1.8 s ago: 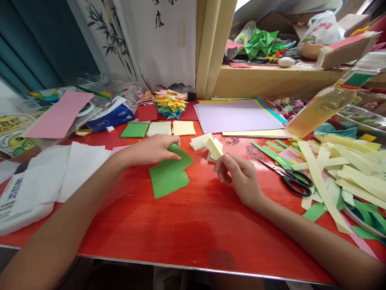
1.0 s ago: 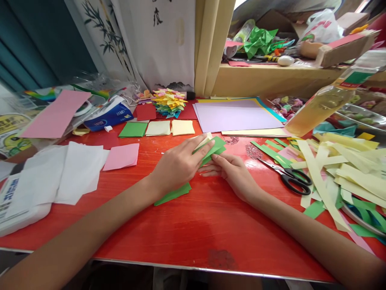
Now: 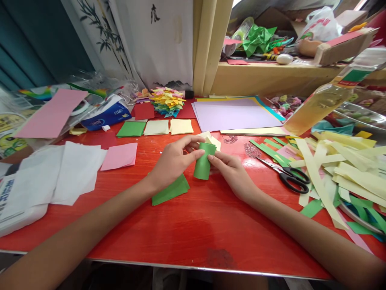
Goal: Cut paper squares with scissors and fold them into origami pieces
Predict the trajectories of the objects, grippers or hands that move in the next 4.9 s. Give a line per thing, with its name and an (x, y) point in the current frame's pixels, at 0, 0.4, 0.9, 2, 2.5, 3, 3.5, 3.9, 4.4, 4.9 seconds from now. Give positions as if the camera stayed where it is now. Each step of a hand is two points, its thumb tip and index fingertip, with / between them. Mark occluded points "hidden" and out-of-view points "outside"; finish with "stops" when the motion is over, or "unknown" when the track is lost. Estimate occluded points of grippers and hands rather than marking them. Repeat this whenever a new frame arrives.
green paper square: (204, 160) (207, 161) (207, 162) (205, 168) (208, 170) (209, 170) (208, 157) (205, 161) (198, 152) (194, 153)
left hand: (203, 151)/(207, 142) (203, 152)/(208, 144) (203, 152)/(208, 144) (200, 151)/(205, 140) (207, 158)/(206, 143) (207, 161)/(207, 151) (199, 152)/(199, 145) (197, 152)/(199, 150) (175, 151)/(178, 150) (171, 178)/(177, 168)
right hand: (208, 156)/(202, 162) (212, 154)/(204, 162) (211, 154)/(204, 163) (211, 154)/(208, 162) (213, 153)/(212, 161) (216, 151)/(219, 159) (235, 138)/(233, 146) (217, 149)/(217, 152) (214, 150)/(213, 141) (214, 152)/(209, 151)

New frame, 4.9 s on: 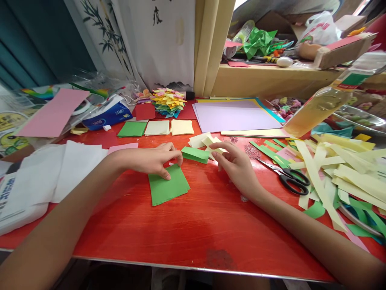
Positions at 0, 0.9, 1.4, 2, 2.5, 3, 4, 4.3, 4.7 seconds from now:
green paper square: (168, 184) (175, 175) (178, 168) (205, 145) (204, 150) (216, 148) (206, 162) stops
left hand: (172, 178)/(177, 169) (175, 166)/(175, 163) (176, 152)/(172, 154) (182, 126)/(186, 129) (196, 147)/(207, 131) (209, 165)/(221, 150) (207, 154)/(212, 146) (206, 154)/(212, 145) (205, 154)/(211, 148)
right hand: (215, 153)/(210, 151) (210, 158)/(206, 158) (202, 168)/(200, 173) (209, 156)/(209, 170) (208, 158)/(208, 172) (211, 156)/(209, 167) (209, 154)/(205, 163) (209, 156)/(207, 167) (210, 155)/(210, 170)

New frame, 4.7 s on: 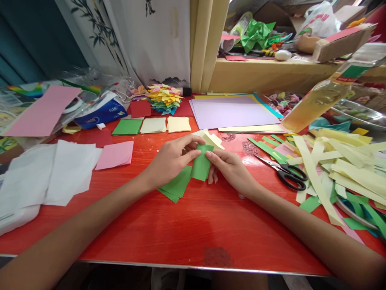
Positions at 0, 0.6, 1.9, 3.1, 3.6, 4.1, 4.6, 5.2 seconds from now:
green paper square: (202, 162) (201, 160) (205, 145) (205, 146) (204, 151) (200, 163) (202, 161) (203, 161)
left hand: (201, 151)/(207, 145) (199, 149)/(203, 143) (197, 149)/(196, 139) (202, 155)/(203, 142) (200, 148)/(203, 150) (203, 152)/(201, 157) (199, 150)/(203, 144) (198, 150)/(202, 144)
right hand: (207, 152)/(207, 167) (202, 160)/(197, 165) (214, 147)/(212, 149) (214, 146)/(210, 146) (211, 150)/(207, 151) (207, 154)/(207, 153) (207, 151)/(203, 154) (209, 149)/(205, 154)

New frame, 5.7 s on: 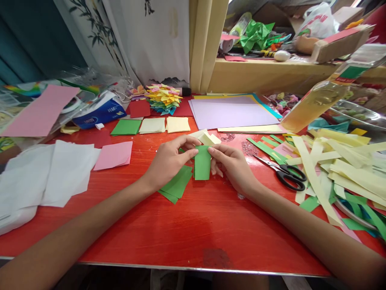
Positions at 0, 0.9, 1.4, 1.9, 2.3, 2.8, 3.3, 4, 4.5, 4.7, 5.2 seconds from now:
green paper square: (203, 163) (203, 166) (201, 169) (197, 176) (190, 159) (159, 140) stops
green paper square: (177, 184) (177, 184) (177, 184) (177, 184) (177, 184) (177, 184) (172, 182) (177, 183) (191, 157) (196, 155) (196, 154)
green paper square: hidden hidden hidden hidden hidden (170, 198) (170, 198) (179, 204) (182, 187) stops
left hand: (198, 151)/(201, 146) (200, 155)/(203, 150) (200, 153)/(201, 154) (202, 157)/(201, 162) (191, 139)/(190, 146) (162, 124)/(164, 124) (178, 177)/(178, 167) (179, 167)/(178, 169) (192, 160)/(195, 141) (196, 178)/(207, 136) (195, 173)/(207, 136)
right hand: (210, 149)/(206, 156) (207, 150)/(208, 159) (205, 154)/(205, 166) (201, 162)/(200, 173) (200, 162)/(202, 173) (199, 163)/(199, 172) (199, 161)/(199, 170) (201, 160)/(199, 168) (200, 162)/(202, 173) (202, 158)/(205, 172) (206, 152)/(205, 169)

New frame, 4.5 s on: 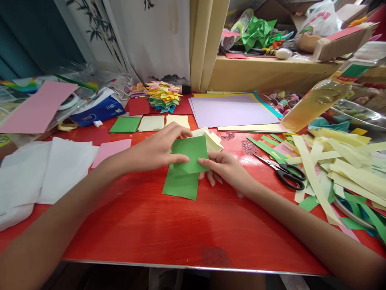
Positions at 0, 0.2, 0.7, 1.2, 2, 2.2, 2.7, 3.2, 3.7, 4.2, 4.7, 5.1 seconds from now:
green paper square: (190, 155) (195, 153) (195, 152) (197, 152) (193, 146) (192, 145) (191, 145) (196, 159) (179, 179) (174, 181) (192, 148) (198, 148)
green paper square: hidden hidden hidden hidden hidden hidden hidden (189, 200) (184, 227) stops
left hand: (191, 159)/(194, 139) (195, 177)/(206, 134) (194, 171)/(206, 134) (196, 170)/(205, 135) (193, 167)/(201, 131) (192, 167)/(199, 130) (191, 167)/(196, 127) (195, 169)/(206, 136) (193, 163)/(200, 152) (189, 162)/(198, 156) (191, 136)/(191, 127) (187, 137)/(198, 138)
right hand: (199, 160)/(201, 171) (201, 157)/(204, 171) (206, 150)/(205, 168) (216, 140)/(206, 162) (209, 148)/(205, 162) (208, 149)/(198, 159) (209, 153)/(194, 149) (204, 158)/(194, 148) (196, 166)/(190, 160) (199, 164)/(192, 157) (204, 155)/(198, 164) (211, 145)/(209, 154)

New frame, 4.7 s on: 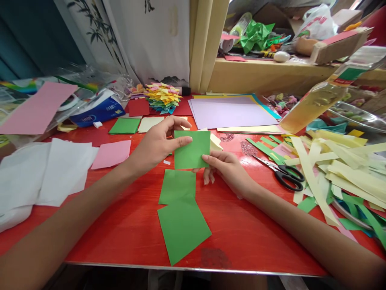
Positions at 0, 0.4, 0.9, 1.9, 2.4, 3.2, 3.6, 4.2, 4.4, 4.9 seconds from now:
green paper square: (192, 150) (198, 150) (205, 144) (202, 155) (201, 155) (197, 162) stops
left hand: (190, 138)/(190, 129) (187, 139)/(197, 140) (193, 159)/(204, 153) (197, 167)/(212, 146) (195, 165)/(213, 147) (199, 158)/(209, 151) (198, 154)/(208, 150) (197, 153)/(207, 139) (196, 151)/(201, 138) (198, 153)/(200, 139)
right hand: (203, 156)/(198, 165) (210, 147)/(208, 155) (217, 140)/(206, 143) (212, 148)/(201, 151) (210, 149)/(199, 150) (207, 154)/(198, 159) (206, 153)/(196, 156) (205, 154)/(199, 163) (204, 156)/(200, 165) (207, 153)/(202, 163)

